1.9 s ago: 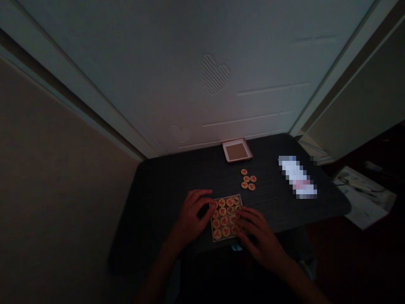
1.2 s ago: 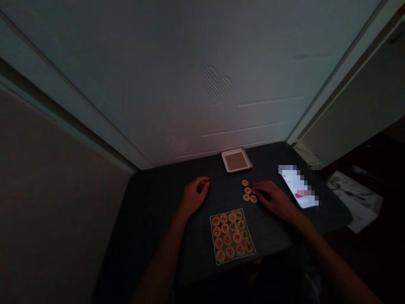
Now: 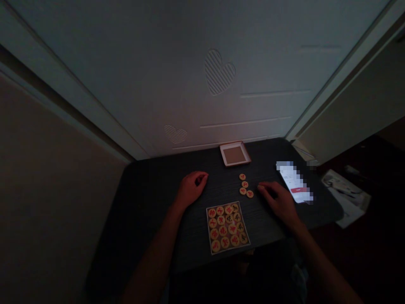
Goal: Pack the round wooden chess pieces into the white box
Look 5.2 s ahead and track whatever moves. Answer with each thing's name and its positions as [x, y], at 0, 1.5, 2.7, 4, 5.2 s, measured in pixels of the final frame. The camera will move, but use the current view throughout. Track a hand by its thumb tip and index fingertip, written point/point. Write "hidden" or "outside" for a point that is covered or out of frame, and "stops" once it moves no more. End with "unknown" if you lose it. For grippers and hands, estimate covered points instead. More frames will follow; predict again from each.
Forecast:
round wooden chess piece: [259, 187] [231, 217] stops
round wooden chess piece: [250, 194] [250, 194] [250, 194] [247, 209] [236, 216]
right hand: [262, 190]/[260, 186] [233, 216]/[231, 216] [239, 212]/[233, 209] [247, 213]/[244, 207] [244, 215]/[241, 213]

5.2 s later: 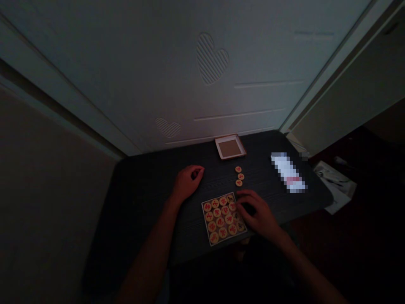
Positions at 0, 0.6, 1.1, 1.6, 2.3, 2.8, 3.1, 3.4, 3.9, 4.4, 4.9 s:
round wooden chess piece: [241, 177] [242, 177] [252, 186] [256, 188] [245, 207] [241, 212] [238, 216] stops
round wooden chess piece: [239, 170] [239, 170] [239, 170] [239, 170] [239, 170] [239, 170] [239, 170] [239, 170] [239, 170] [238, 169] [249, 179]
right hand: [241, 207]/[237, 204] [247, 184]/[241, 177] [253, 191]/[250, 186] [255, 190]/[251, 182] [248, 208]/[242, 205] [244, 214]/[238, 211] [239, 218]/[238, 216] [241, 217]/[239, 215] [250, 184]/[247, 179] [243, 176]/[235, 171] [250, 182]/[247, 178]

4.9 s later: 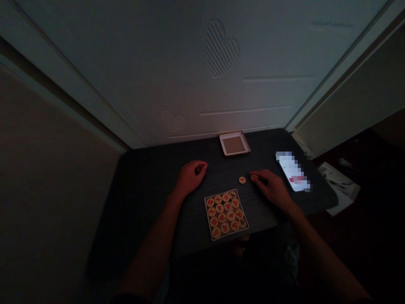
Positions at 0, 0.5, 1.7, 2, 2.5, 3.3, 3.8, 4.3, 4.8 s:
round wooden chess piece: [252, 177] [250, 209] [243, 223] stops
round wooden chess piece: [242, 180] [242, 180] [242, 180] [242, 180] [244, 181] [249, 180] [250, 180] [242, 193] [237, 194]
right hand: [253, 180]/[250, 175] [253, 209]/[247, 205] [250, 199]/[246, 195] [243, 184]/[238, 176] [244, 184]/[241, 177] [248, 181]/[247, 176] [249, 180]/[247, 178] [243, 194]/[239, 190] [240, 197]/[234, 192]

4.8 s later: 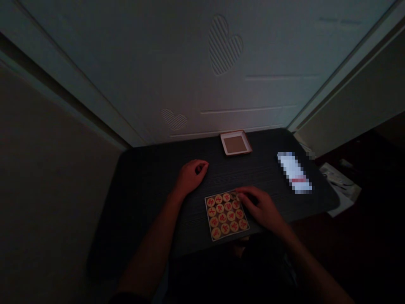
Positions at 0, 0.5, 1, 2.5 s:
left hand: [208, 167]/[209, 166] [207, 167]/[208, 166] [207, 167]/[208, 165] [221, 239]/[214, 200]
right hand: [240, 197]/[235, 192] [236, 196]/[234, 193] [235, 195]/[234, 194] [241, 241]/[236, 200]

